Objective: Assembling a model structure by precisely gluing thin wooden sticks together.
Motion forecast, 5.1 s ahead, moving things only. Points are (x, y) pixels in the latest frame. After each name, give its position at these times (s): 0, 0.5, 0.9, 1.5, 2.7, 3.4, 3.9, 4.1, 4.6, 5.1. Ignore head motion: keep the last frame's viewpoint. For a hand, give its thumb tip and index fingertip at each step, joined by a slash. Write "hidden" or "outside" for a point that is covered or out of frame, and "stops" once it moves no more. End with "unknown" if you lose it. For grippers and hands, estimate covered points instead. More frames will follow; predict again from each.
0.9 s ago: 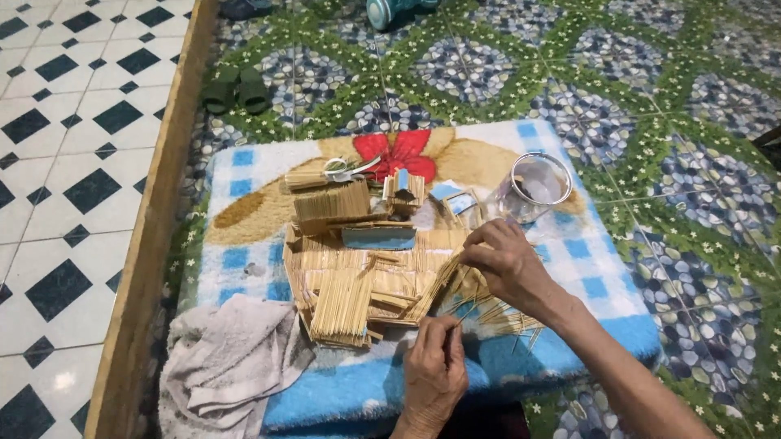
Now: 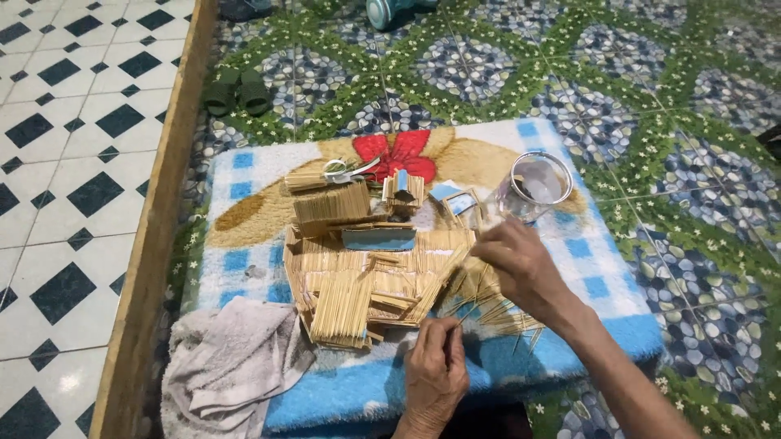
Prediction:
thin wooden stick: (465, 313) (468, 317) (468, 317) (467, 319) (467, 318) (467, 315) (455, 314) (458, 309) (452, 239) (449, 243)
right hand: (489, 253)/(474, 254) (498, 279)/(495, 276) (495, 273)/(477, 277) (491, 268)/(480, 277) (504, 263)/(494, 260) (479, 265)/(471, 262) (464, 312)/(453, 312) (470, 299)/(463, 303) (454, 239)/(449, 232) (448, 244)/(446, 240)

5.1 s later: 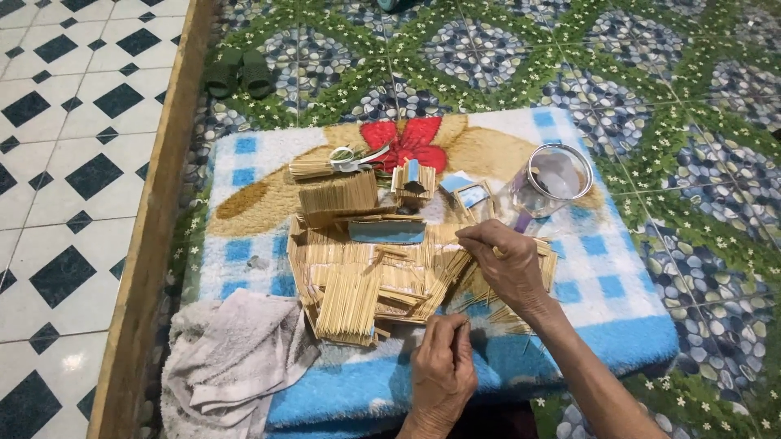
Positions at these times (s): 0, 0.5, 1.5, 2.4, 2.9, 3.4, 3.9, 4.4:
thin wooden stick: (463, 239) (484, 238) (487, 228) (484, 237) (475, 247) (482, 246) (477, 251) hidden
right hand: (462, 240)/(459, 236) (487, 241)/(484, 236) (499, 230)/(497, 224) (490, 238)/(486, 233) (480, 250)/(478, 243) (486, 250)/(484, 244) (484, 253)/(482, 247) (500, 265)/(499, 257)

